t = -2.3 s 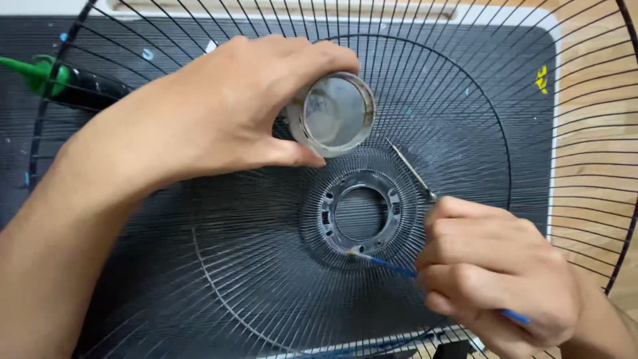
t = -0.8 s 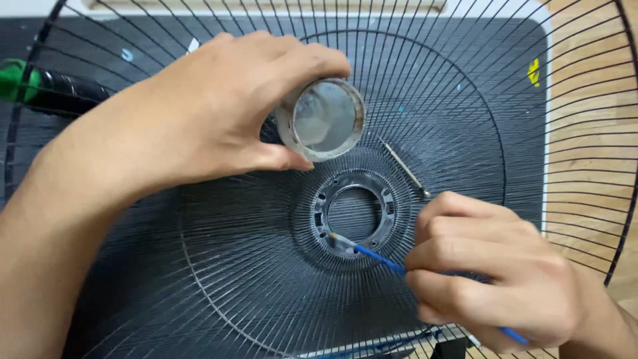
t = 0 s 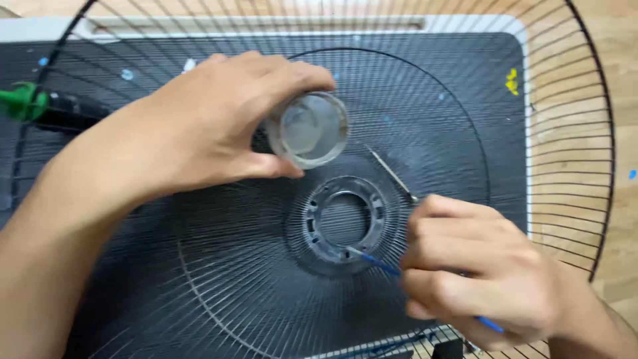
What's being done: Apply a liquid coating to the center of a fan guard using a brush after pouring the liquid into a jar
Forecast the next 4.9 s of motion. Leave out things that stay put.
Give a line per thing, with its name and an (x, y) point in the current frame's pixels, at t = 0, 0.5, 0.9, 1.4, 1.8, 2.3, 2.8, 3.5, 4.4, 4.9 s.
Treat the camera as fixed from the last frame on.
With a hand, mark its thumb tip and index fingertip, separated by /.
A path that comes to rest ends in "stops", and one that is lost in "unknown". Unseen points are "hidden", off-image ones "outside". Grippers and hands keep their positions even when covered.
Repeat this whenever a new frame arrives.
small clear glass jar: (308, 129) (307, 129) (310, 129) (309, 128) (309, 130) (310, 126) (309, 131) (310, 131) (341, 167) (328, 147)
blue-handled paintbrush: (424, 288) (435, 298) (438, 300) (423, 311) (434, 306) (458, 300) (426, 311) (446, 276) (422, 234) (505, 223)
left hand: (295, 181)/(329, 88) (300, 176)/(325, 91) (297, 180)/(330, 83) (296, 181)/(327, 90) (294, 182)/(329, 85) (301, 182)/(335, 86) (298, 179)/(328, 88) (299, 180)/(334, 90) (327, 188)/(374, 141) (309, 197)/(350, 115)
right hand: (410, 303)/(416, 297) (408, 316)/(425, 304) (417, 319)/(424, 303) (407, 330)/(420, 312) (418, 328)/(426, 314) (434, 312)/(450, 299) (406, 316)/(431, 310) (429, 290)/(447, 286) (414, 251)/(409, 232) (533, 213)/(503, 221)

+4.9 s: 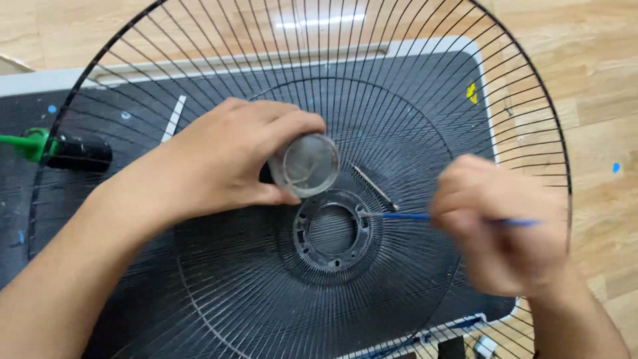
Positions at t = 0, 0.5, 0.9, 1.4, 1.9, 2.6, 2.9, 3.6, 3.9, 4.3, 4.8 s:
blue-handled paintbrush: (449, 218) (411, 247) (414, 254) (402, 233) (417, 244) (420, 250) (430, 242) (423, 257) (428, 257) (417, 266) (418, 273)
right hand: (466, 207)/(449, 216) (402, 255)/(409, 260) (403, 256)/(418, 261) (396, 246)/(402, 243) (405, 257)/(421, 254) (408, 264)/(418, 259) (413, 255)/(431, 258) (404, 268)/(434, 273) (408, 274)/(436, 278) (397, 271)/(422, 277) (394, 282)/(415, 281)

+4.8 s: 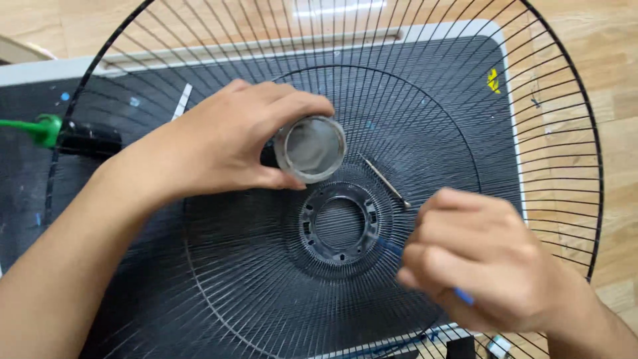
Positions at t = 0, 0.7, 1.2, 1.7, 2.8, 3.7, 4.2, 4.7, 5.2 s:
small clear glass jar: (310, 149) (311, 152) (312, 152) (325, 172) (306, 148) stops
blue-handled paintbrush: (421, 267) (430, 250) (422, 272) (441, 228) (376, 284) (364, 280) (371, 270) (358, 282) (381, 244)
left hand: (296, 194)/(326, 118) (303, 191)/(331, 120) (304, 193)/(329, 121) (306, 192)/(351, 147) (288, 195)/(319, 118) stops
right hand: (395, 276)/(418, 276) (408, 267)/(437, 272) (398, 276)/(418, 277) (444, 249)/(419, 228) (365, 301)/(365, 283) (357, 296)/(358, 280) (360, 289)/(359, 276) (352, 297)/(348, 278) (374, 260)/(372, 245)

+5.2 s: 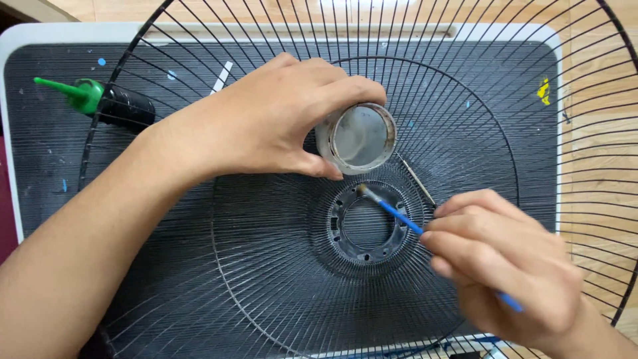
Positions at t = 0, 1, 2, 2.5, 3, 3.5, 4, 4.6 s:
small clear glass jar: (357, 137) (363, 160) (355, 141) stops
blue-handled paintbrush: (439, 247) (516, 250) (468, 230) (473, 233) (483, 244) (481, 236) (477, 255) (458, 284)
left hand: (332, 185)/(377, 106) (336, 180)/(392, 130) (326, 187)/(379, 109) stops
right hand: (432, 264)/(426, 247) (516, 258)/(480, 239) (450, 226)/(442, 225) (454, 225)/(449, 227) (458, 234)/(457, 240) (464, 230)/(464, 237) (453, 249)/(457, 253) (432, 275)/(442, 277)

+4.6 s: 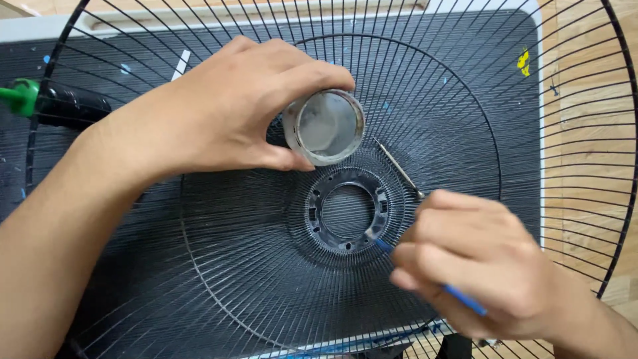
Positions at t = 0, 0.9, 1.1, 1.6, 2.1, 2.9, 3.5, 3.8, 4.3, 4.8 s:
blue-handled paintbrush: (426, 272) (417, 282) (414, 285) (416, 295) (427, 290) (432, 289) (430, 294) (434, 282) (434, 273) (427, 263)
right hand: (398, 264)/(410, 266) (388, 278)/(411, 277) (384, 288)/(392, 280) (393, 302)/(403, 291) (397, 299)/(409, 287) (399, 298)/(411, 280) (398, 301)/(428, 297) (398, 282)/(421, 277) (400, 270)/(425, 268) (395, 268)/(413, 255)

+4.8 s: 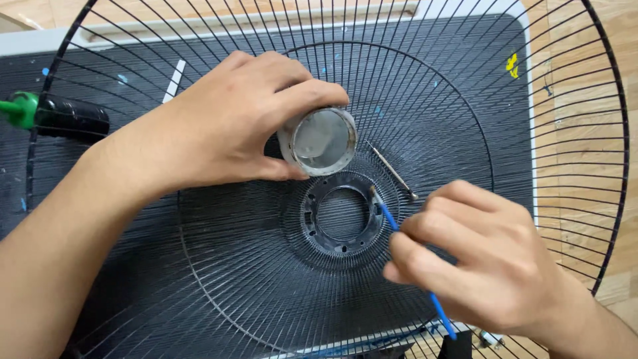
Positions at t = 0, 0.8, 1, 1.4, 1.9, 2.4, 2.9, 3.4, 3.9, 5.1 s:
small clear glass jar: (319, 141) (331, 160) (328, 159) (314, 145) (316, 144) (315, 143) (315, 144) (316, 143) (317, 143) (311, 136)
blue-handled paintbrush: (414, 262) (384, 218) (420, 224) (422, 260) (373, 258) (368, 283) (374, 255) (373, 280) (377, 276) (390, 281)
left hand: (300, 179)/(339, 105) (299, 174)/(363, 141) (302, 171)/(358, 134) (294, 181)/(334, 111) (295, 178)/(333, 112) (296, 177)/(333, 109) (299, 177)/(334, 110) (296, 181)/(334, 110) (294, 182)/(334, 111) (295, 177)/(339, 98)
right hand: (382, 268)/(401, 254) (385, 222)/(374, 205) (395, 223)/(384, 209) (417, 265)/(387, 248) (359, 272)/(355, 258) (358, 287)/(357, 277) (362, 263)/(356, 254) (359, 285)/(359, 284) (363, 281)/(364, 278) (373, 287)/(375, 278)

